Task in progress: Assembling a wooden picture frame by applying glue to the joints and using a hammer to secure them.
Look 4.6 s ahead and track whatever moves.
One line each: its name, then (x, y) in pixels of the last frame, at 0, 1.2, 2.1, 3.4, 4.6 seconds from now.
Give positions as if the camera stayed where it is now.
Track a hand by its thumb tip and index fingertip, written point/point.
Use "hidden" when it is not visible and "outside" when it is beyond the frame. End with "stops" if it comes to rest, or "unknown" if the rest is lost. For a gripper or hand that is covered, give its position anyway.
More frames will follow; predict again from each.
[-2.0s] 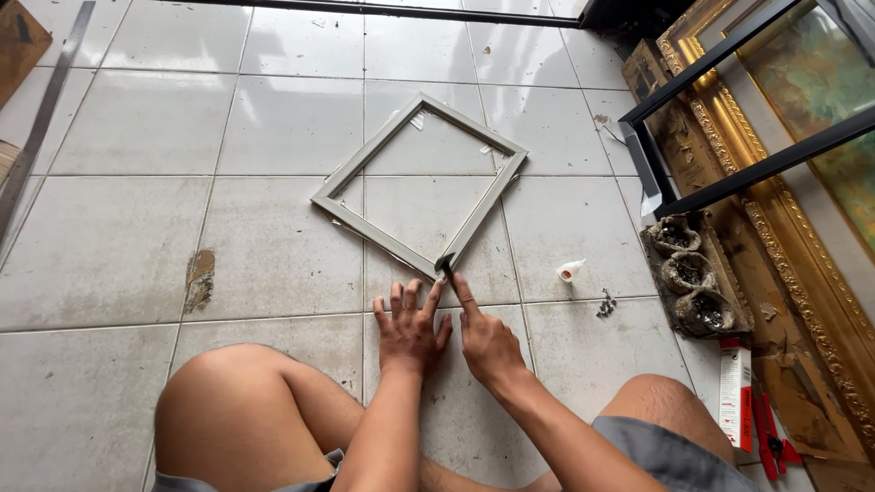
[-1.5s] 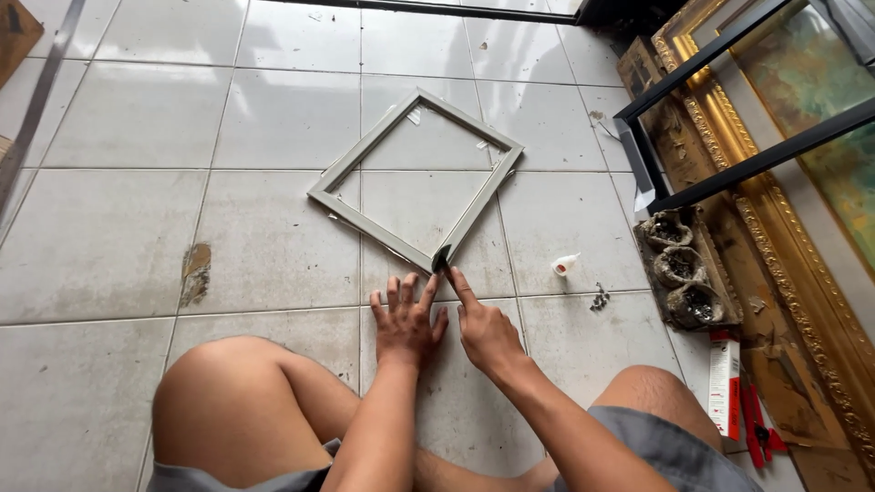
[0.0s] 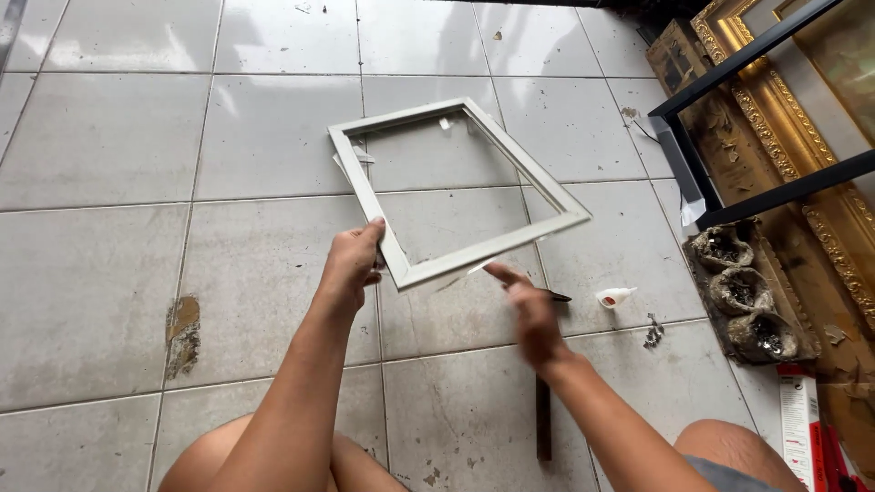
small metal V-nail: hidden hidden hidden (490, 289) (473, 299)
left hand: (385, 221)/(389, 240) (485, 298)/(477, 335) (488, 371)/(487, 351) (471, 363)/(471, 312) (471, 363)/(470, 310)
right hand: (513, 290)/(481, 281) (489, 286)/(481, 314) (647, 315)/(647, 313) (493, 291)/(487, 283) (537, 341)/(555, 318)

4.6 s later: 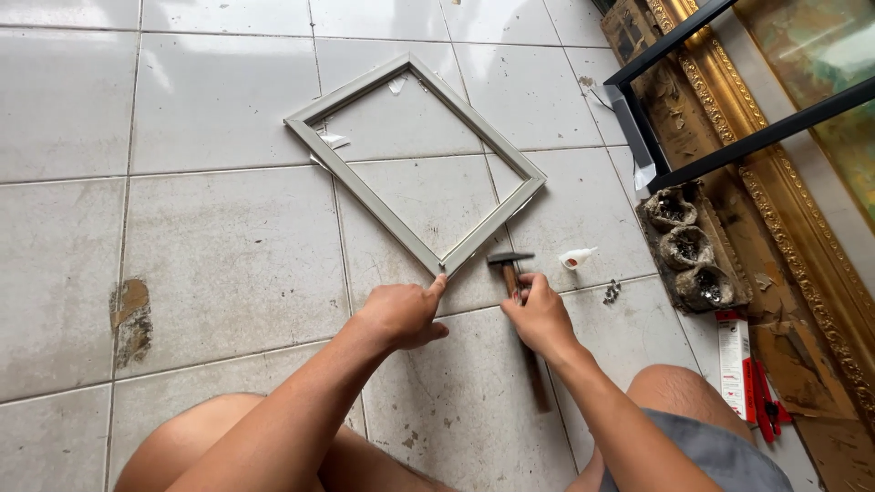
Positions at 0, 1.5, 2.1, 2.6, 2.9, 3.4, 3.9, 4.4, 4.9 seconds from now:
wooden-handled hammer: (524, 328) (471, 298) (473, 290) (502, 332) stops
left hand: (443, 330)/(440, 279) (447, 325)/(439, 282) (450, 323)/(439, 282) (450, 319)/(441, 282) (467, 294)/(457, 305) (483, 303)/(472, 315) (481, 311)/(475, 318) (449, 333)/(446, 309) (445, 332)/(442, 287)
right hand: (506, 306)/(522, 283) (460, 299)/(448, 261) (465, 297)/(451, 250) (489, 298)/(495, 276) (530, 295)/(528, 288) (628, 287)/(626, 289) (618, 287)/(614, 290) (574, 285)/(577, 286) (461, 271)/(453, 259)

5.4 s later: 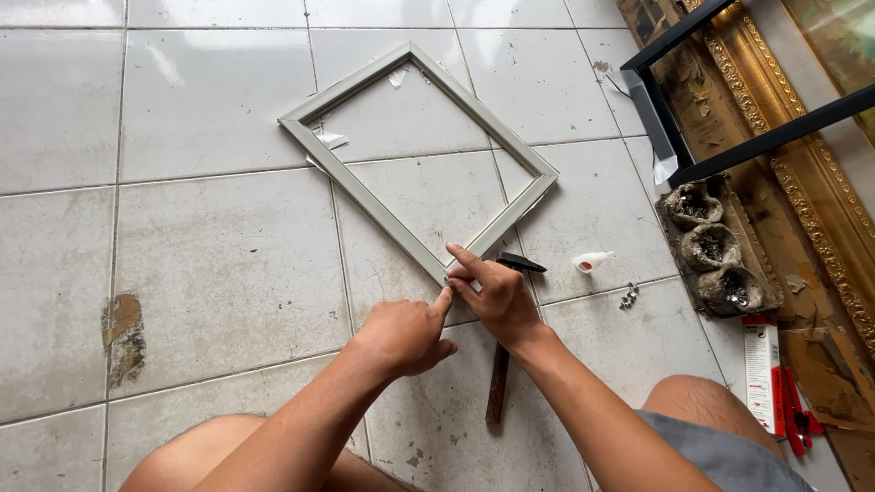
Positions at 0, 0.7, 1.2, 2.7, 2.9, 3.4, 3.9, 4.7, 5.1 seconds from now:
wooden-handled hammer: (502, 348) (502, 348) (523, 334) (482, 307) (482, 305) (473, 312) (486, 296) (475, 310) (501, 361)
left hand: (450, 345)/(446, 293) (451, 343)/(446, 293) (448, 341)/(446, 291) (448, 341)/(447, 294) (448, 339)/(447, 293) (453, 336)/(446, 293) (449, 332)/(447, 290) (449, 332)/(446, 291) (454, 299)/(451, 298)
right hand: (454, 279)/(447, 246) (473, 279)/(479, 257) (503, 311)/(505, 284) (479, 317)/(465, 272) (478, 314)/(465, 269) (469, 322)/(453, 275) (482, 310)/(475, 261) (473, 321)/(455, 273) (491, 321)/(510, 318)

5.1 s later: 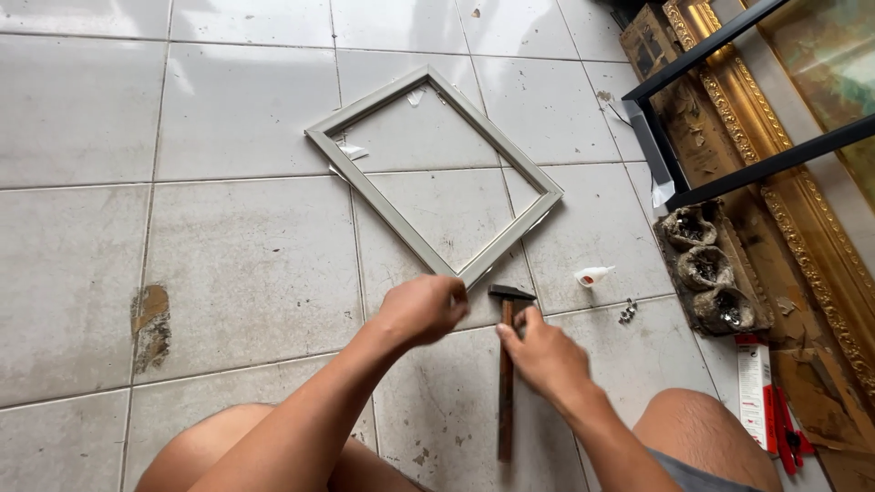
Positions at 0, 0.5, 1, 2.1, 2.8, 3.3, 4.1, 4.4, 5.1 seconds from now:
pale grey wooden picture frame: (437, 174) (437, 172) (427, 207) (447, 192) (456, 183) stops
left hand: (465, 305)/(462, 305) (367, 208)/(383, 223) (336, 197)/(324, 218) (369, 208)/(376, 207) (457, 305)/(447, 321) (454, 315)/(459, 276) (463, 307)/(466, 280) (462, 310)/(466, 284) (457, 315)/(461, 287)
right hand: (498, 329)/(516, 328) (435, 273)/(434, 239) (554, 209)/(527, 204) (463, 279)/(461, 285) (469, 275)/(463, 293) (554, 252)/(557, 281) (640, 303)/(639, 297) (636, 300)/(634, 298) (630, 304)/(630, 300)

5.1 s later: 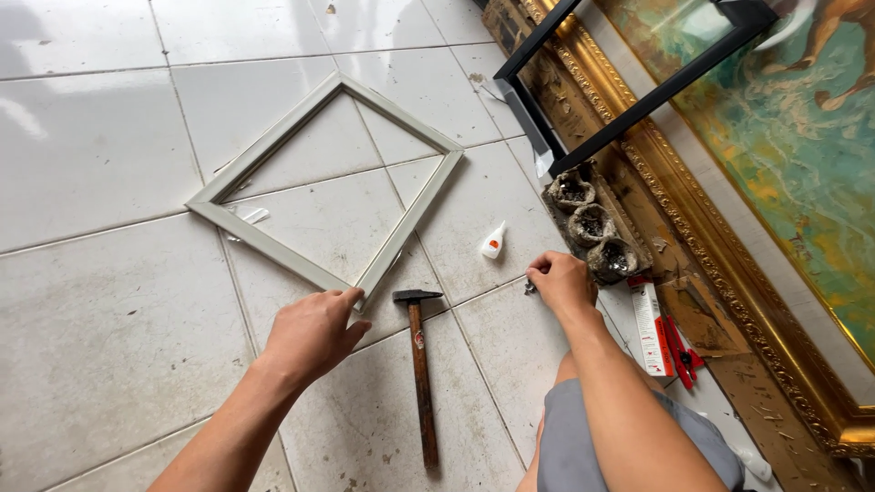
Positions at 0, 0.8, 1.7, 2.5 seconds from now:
wooden-handled hammer: (421, 373) (421, 373) (421, 373) (437, 319)
left hand: (359, 329)/(359, 299) (353, 342)/(359, 307) stops
right hand: (530, 274)/(530, 270) (363, 289)/(355, 283) (358, 293)/(355, 283) (414, 306)/(418, 287)

